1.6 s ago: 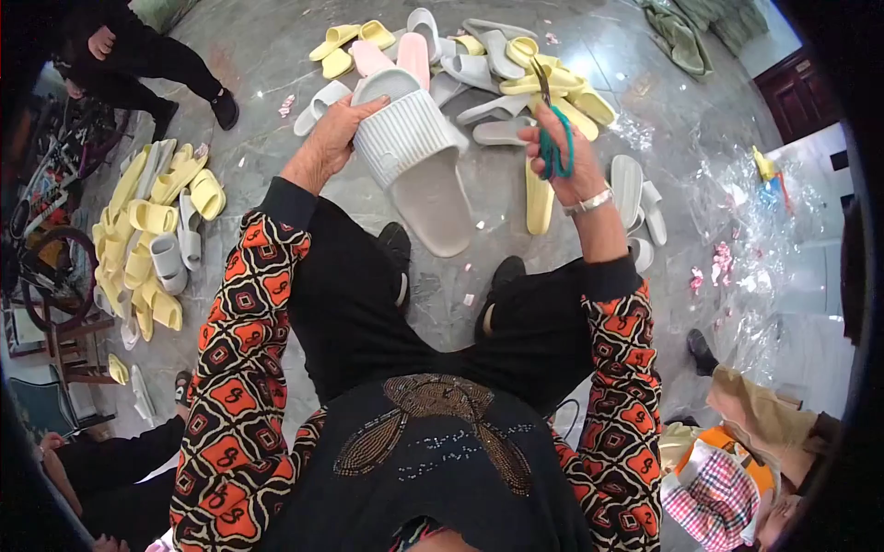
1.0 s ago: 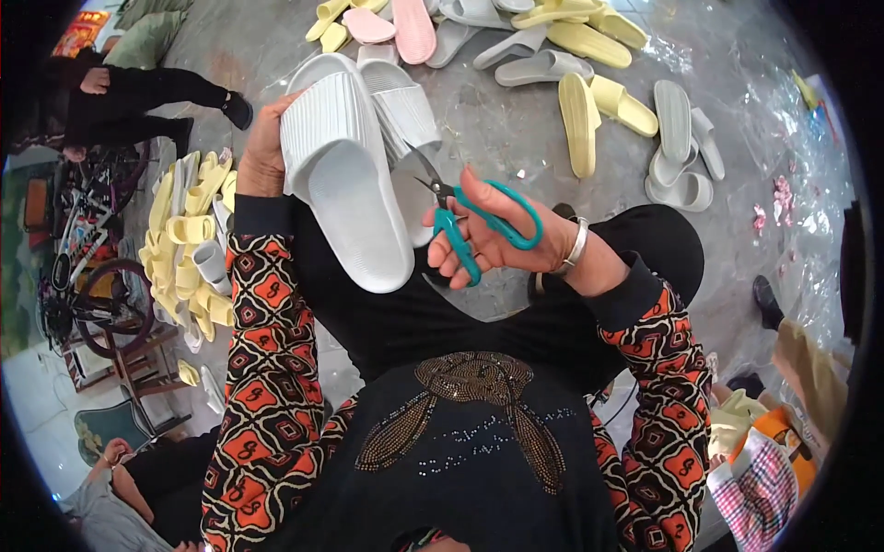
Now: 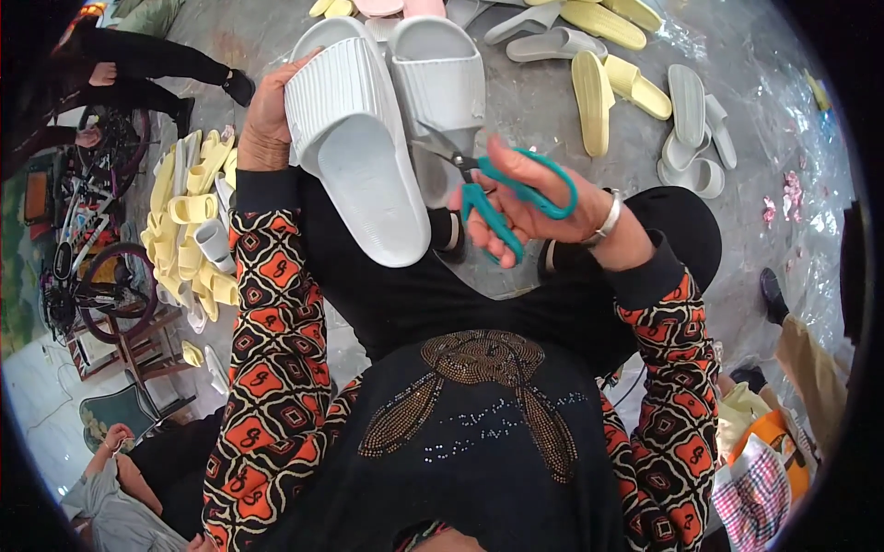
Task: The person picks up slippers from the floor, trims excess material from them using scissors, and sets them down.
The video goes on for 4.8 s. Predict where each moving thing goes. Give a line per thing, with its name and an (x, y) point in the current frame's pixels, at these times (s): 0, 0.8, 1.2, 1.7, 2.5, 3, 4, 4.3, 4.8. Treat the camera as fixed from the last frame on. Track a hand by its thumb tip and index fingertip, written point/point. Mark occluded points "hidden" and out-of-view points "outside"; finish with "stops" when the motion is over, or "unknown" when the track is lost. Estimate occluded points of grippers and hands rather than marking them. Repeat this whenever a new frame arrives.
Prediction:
teal-handled scissors: (490, 184) (524, 136) (536, 108) (527, 142) (516, 16) (507, 51) (573, 144) (575, 140) (607, 130)
light gray slipper: (356, 141) (370, 132) (292, 49) (339, 68) (392, 22) (386, 53) (337, 248) (147, 247) hidden
light gray slipper: (438, 103) (469, 147) (469, 147) (491, 146) outside (243, 181) hidden hidden hidden
left hand: (306, 61)/(340, 48) (297, 53)/(327, 41) (278, 30)/(262, 22) (291, 55)/(284, 52) (334, 19)/(314, 9) (383, 28)/(336, 20) (243, 254)/(254, 235) (169, 303)/(159, 301) (341, 28)/(377, 28)
right hand: (499, 136)/(461, 212) (514, 107)/(486, 154) (517, 102)/(536, 101) (526, 145)/(531, 140) (506, 31)/(530, 13) (490, 51)/(511, 46) (567, 136)/(572, 149) (556, 134)/(565, 141) (597, 131)/(618, 144)

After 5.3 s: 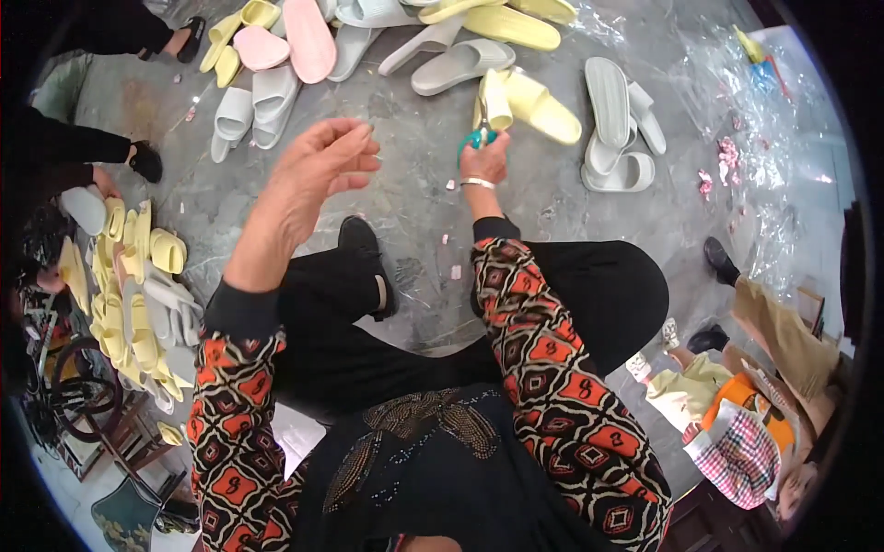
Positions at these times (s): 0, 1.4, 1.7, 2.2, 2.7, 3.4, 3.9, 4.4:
teal-handled scissors: (479, 134) (379, 232) (413, 172) (401, 248) (459, 184) (434, 139) (444, 109) (323, 364)
yellow slipper: (493, 102) (269, 168) (280, 171) (263, 171) (255, 174) (205, 159) (202, 178) (248, 119)
yellow slipper: (541, 108) (344, 124) (382, 92) (355, 138) (424, 155) (421, 145) (394, 96) (271, 403)
left hand: (366, 126)/(374, 129) (239, 175)/(299, 158) (246, 199)/(312, 172) (214, 197)/(299, 161) (211, 208)/(287, 163) (190, 175)/(220, 144) (120, 187)/(197, 140) (169, 163)/(246, 136)
right hand: (475, 141)/(498, 134) (416, 189)/(343, 229) (451, 132)/(375, 171) (441, 201)/(354, 251) (501, 147)/(440, 163) (419, 140)/(445, 140) (423, 114)/(434, 101) (329, 383)/(266, 334)

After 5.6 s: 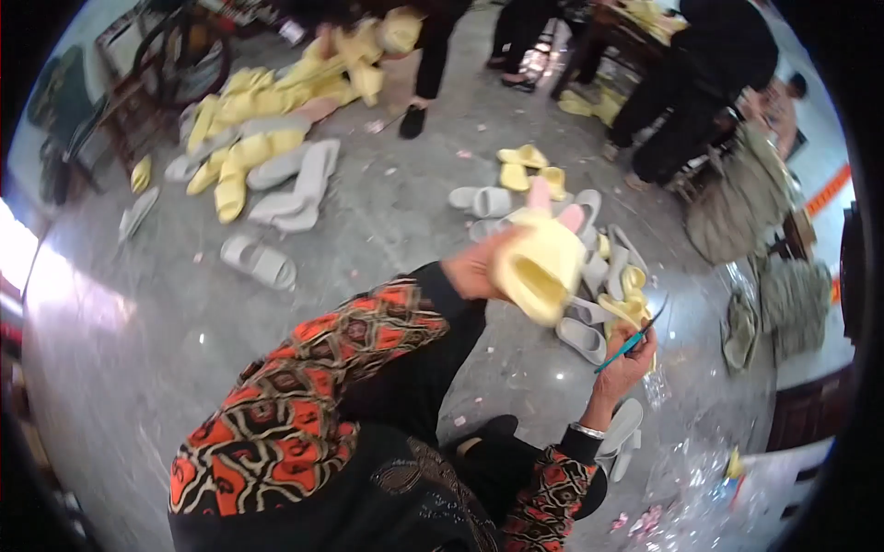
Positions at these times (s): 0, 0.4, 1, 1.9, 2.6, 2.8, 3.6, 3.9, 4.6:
teal-handled scissors: (633, 339) (651, 402) (577, 488) (637, 394) (613, 361) (595, 351) (632, 373) (629, 365) (546, 369)
light gray slipper: (623, 424) (623, 424) (623, 424) (644, 370) (567, 260) (559, 252) (574, 258) (579, 205) (539, 204)
light gray slipper: (624, 457) (624, 457) (624, 457) (642, 406) (604, 308) (587, 302) (593, 358) (593, 358) (546, 335)
left hand: (533, 231)/(557, 236) (325, 134)/(335, 141) (597, 328)/(589, 338) (609, 332)/(586, 345) (593, 238)/(606, 267) (583, 228)/(601, 263) (604, 242)/(614, 289) (597, 254)/(591, 192) (572, 218)/(559, 192)
right hand: (622, 336)/(648, 323) (642, 408)/(652, 404) (574, 478)/(573, 487) (635, 396)/(653, 391) (618, 353)/(601, 341) (621, 344)/(583, 333) (659, 363)/(628, 348) (628, 351)/(625, 359) (543, 357)/(548, 377)

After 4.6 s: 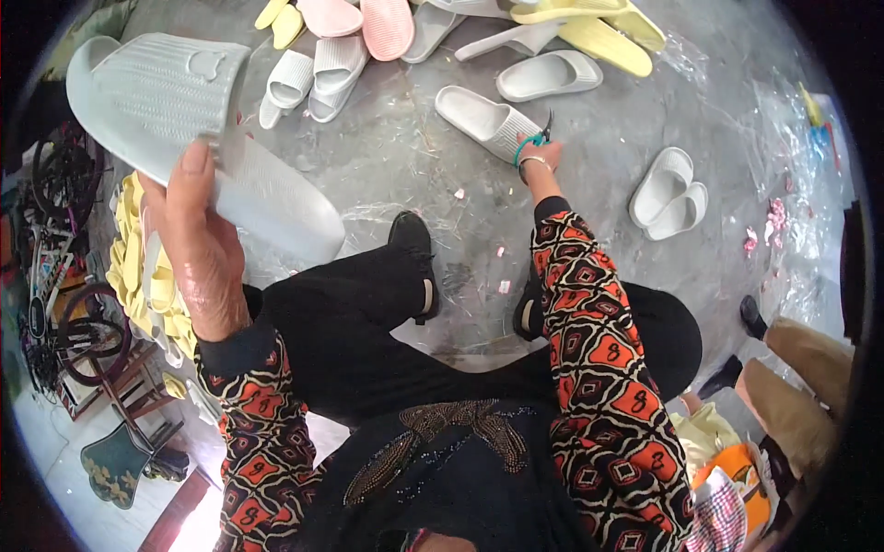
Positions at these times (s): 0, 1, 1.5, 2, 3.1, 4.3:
teal-handled scissors: (535, 141) (454, 174) (616, 147) (637, 218) (423, 224) (556, 172)
light gray slipper: (200, 145) (209, 109) (188, 184) hidden hidden hidden
light gray slipper: (488, 123) (342, 201) (114, 203) hidden hidden hidden
light gray slipper: (660, 185) (660, 185) (660, 185) (656, 182) (353, 82) (255, 137)
light gray slipper: (678, 211) (678, 211) (678, 211) (678, 211) (430, 2) (446, 168)
left hand: (191, 146)/(180, 114) (260, 258)/(227, 142) (122, 235)/(131, 207) (166, 304)/(175, 294) (366, 139)/(360, 89) (245, 202)/(248, 150)
right hand: (518, 134)/(547, 145) (420, 171)/(436, 157) (604, 139)/(615, 150) (639, 209)/(635, 234) (404, 223)/(435, 189) (619, 130)/(524, 126)

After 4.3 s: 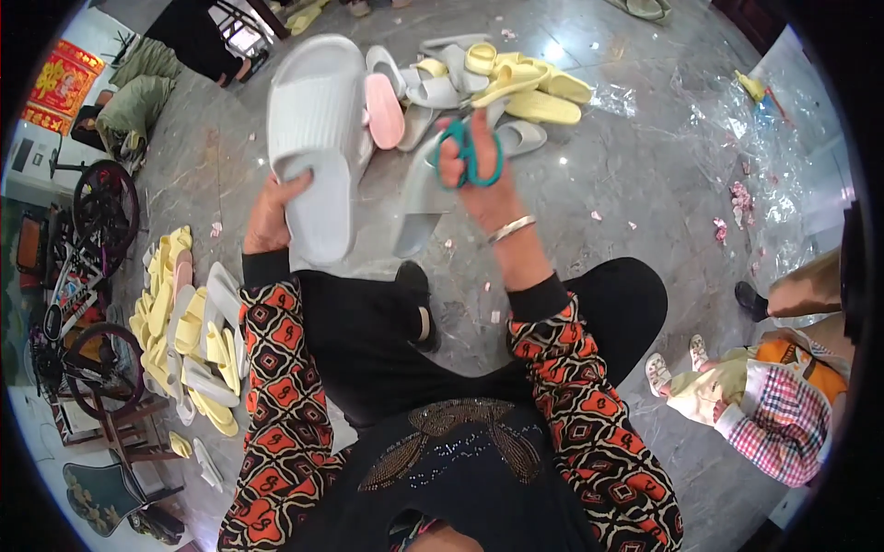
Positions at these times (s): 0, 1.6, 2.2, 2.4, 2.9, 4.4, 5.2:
teal-handled scissors: (467, 145) (498, 211) (457, 221) (444, 218) (408, 193) (470, 123) (431, 99)
light gray slipper: (318, 145) (291, 141) (314, 136) (310, 138) (309, 143) (263, 158) (287, 159)
light gray slipper: (421, 200) (421, 200) (428, 176) (410, 171) (394, 161) (369, 91) (344, 174)
left hand: (309, 173)/(312, 153) (288, 159)/(287, 148) (304, 155)/(307, 148) (288, 164)/(290, 158) (284, 180)/(292, 173) (281, 141)/(308, 116) (319, 127)/(339, 102)
right hand: (485, 110)/(447, 129) (485, 214)/(504, 212) (446, 220)/(479, 231) (433, 209)/(460, 227) (404, 205)/(409, 185) (444, 130)/(484, 92) (408, 119)/(425, 82)

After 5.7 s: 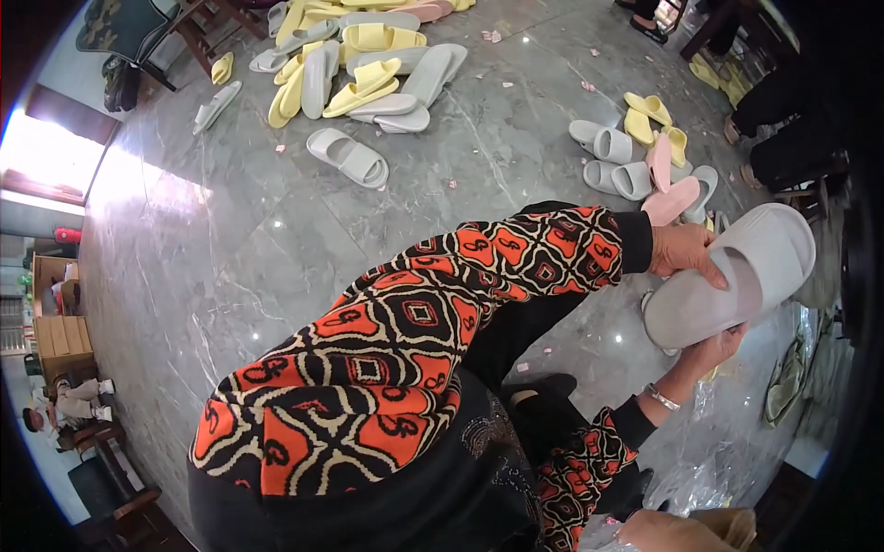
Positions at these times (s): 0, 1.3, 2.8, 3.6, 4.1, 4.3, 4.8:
teal-handled scissors: hidden (735, 366) (679, 285) (661, 374) (684, 337) (690, 387) (660, 359)
light gray slipper: (729, 276) (698, 212) (684, 228) (679, 198) (699, 262) (689, 273) (707, 307)
light gray slipper: (691, 320) (758, 318) (727, 283) (712, 258) (698, 298) (736, 356) (616, 287)
left hand: (728, 281)/(738, 273) (715, 212)/(721, 242) (620, 215)/(638, 228) (678, 199)/(693, 214) (701, 254)/(700, 261) (700, 264)/(700, 260) (687, 295)/(685, 311)
right hand: (719, 303)/(739, 296) (734, 343)/(752, 355) (660, 280)/(691, 277) (627, 380)/(652, 352) (678, 321)/(690, 315) (697, 363)/(714, 361) (659, 354)/(682, 342)

